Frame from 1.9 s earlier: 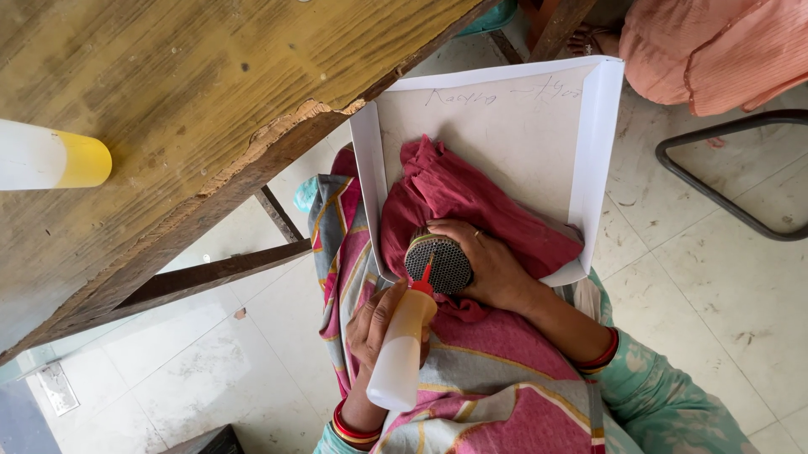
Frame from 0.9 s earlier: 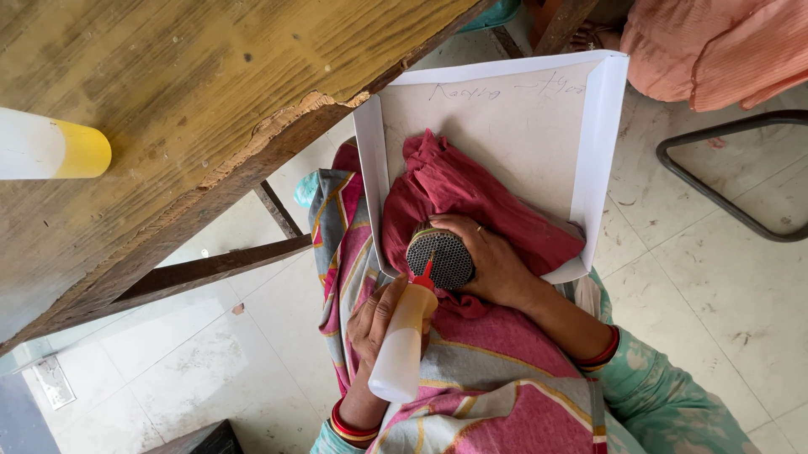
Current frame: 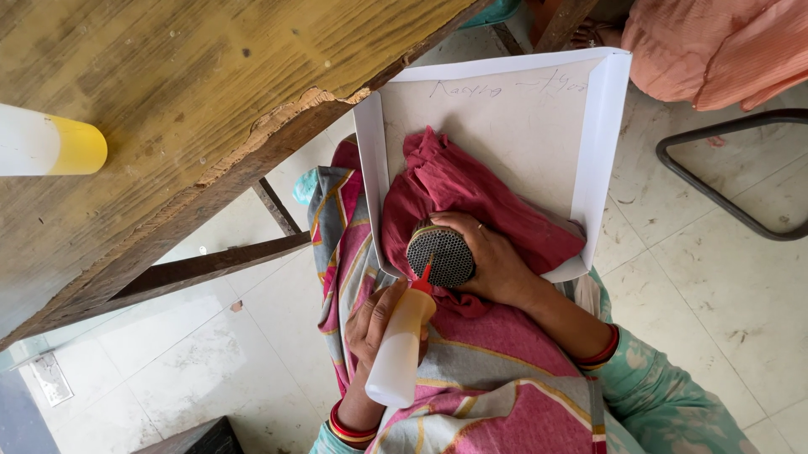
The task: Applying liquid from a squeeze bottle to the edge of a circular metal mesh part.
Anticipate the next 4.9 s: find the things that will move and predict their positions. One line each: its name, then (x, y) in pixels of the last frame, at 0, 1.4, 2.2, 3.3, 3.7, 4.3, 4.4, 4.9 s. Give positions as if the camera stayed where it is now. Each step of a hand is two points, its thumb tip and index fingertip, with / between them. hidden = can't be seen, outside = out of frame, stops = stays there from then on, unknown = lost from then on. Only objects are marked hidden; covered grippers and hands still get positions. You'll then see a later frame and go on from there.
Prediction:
left hand: (429, 317)/(399, 282) (427, 318)/(398, 284) (424, 322)/(394, 290) (425, 327)/(394, 292) (423, 329)/(394, 294) stops

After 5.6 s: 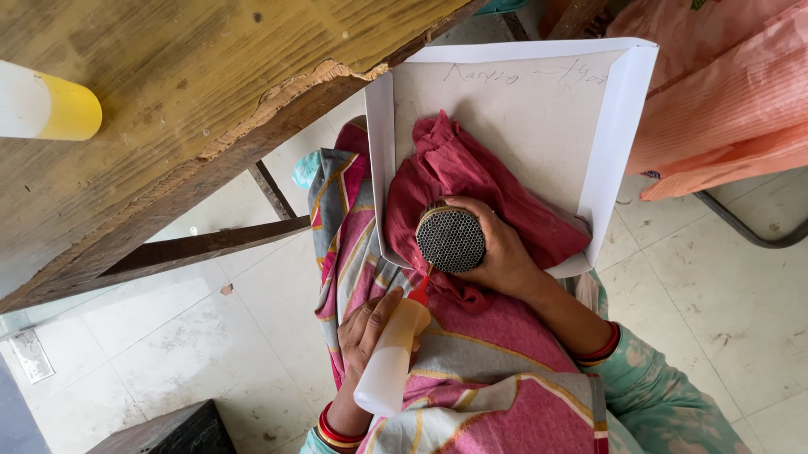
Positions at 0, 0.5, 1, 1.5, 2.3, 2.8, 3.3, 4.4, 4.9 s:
translucent squeeze bottle with red nozzle: (393, 352) (409, 335) (417, 338) (421, 332) (405, 323) (410, 317) (412, 320) (408, 326) (408, 327)
left hand: (424, 329)/(397, 294) (441, 311)/(412, 276) (447, 308)/(417, 275) (455, 310)/(422, 267) (438, 296)/(409, 263) (440, 290)/(407, 254) (442, 290)/(410, 257) (439, 298)/(406, 263) (438, 300)/(405, 263)

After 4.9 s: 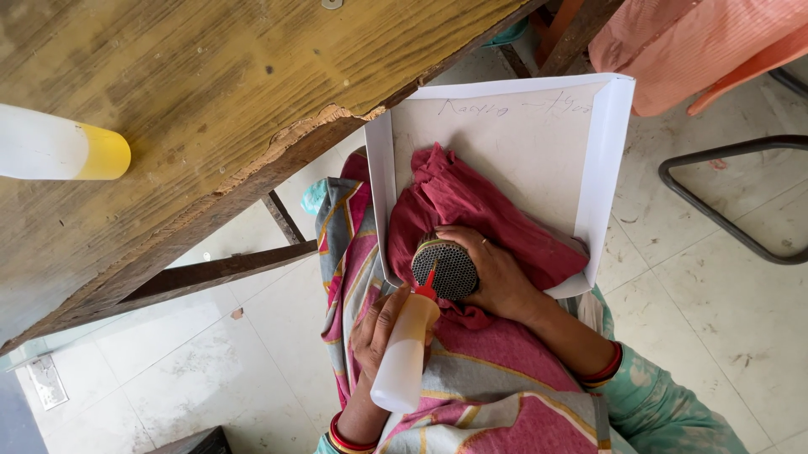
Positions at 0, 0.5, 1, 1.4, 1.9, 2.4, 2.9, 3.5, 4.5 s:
translucent squeeze bottle with red nozzle: (407, 348) (419, 350) (407, 353) (407, 357) (407, 359) stops
left hand: (436, 320)/(402, 285) (444, 323)/(415, 288) (433, 324)/(403, 292) (435, 329)/(403, 296) (434, 331)/(402, 300) (434, 334)/(402, 301) (430, 336)/(400, 301) stops

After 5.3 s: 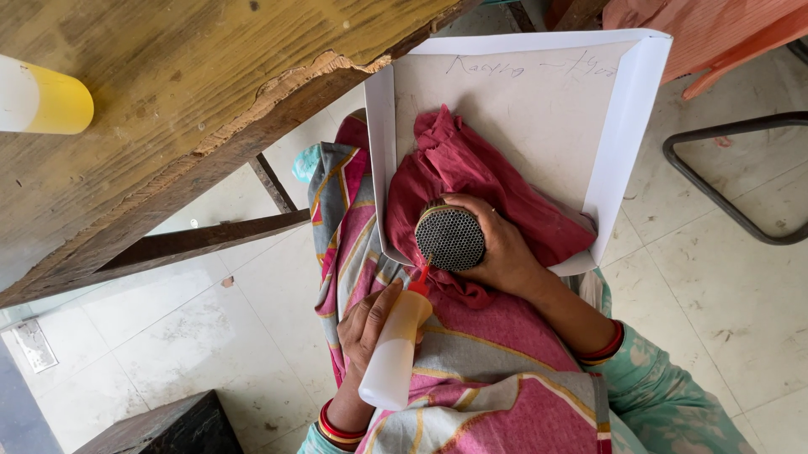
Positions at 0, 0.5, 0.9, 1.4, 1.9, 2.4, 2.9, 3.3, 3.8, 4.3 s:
translucent squeeze bottle with red nozzle: (396, 346) (396, 345) (397, 342) (407, 343) (413, 340) (413, 343) (415, 337) (396, 348) (394, 338) (402, 319)
left hand: (427, 320)/(395, 282) (426, 319)/(394, 282) (424, 319)/(393, 281) (439, 318)/(404, 280) (440, 315)/(409, 276) (441, 315)/(410, 277) (442, 311)/(411, 272) (427, 324)/(401, 285) (426, 317)/(396, 274) (432, 293)/(398, 255)

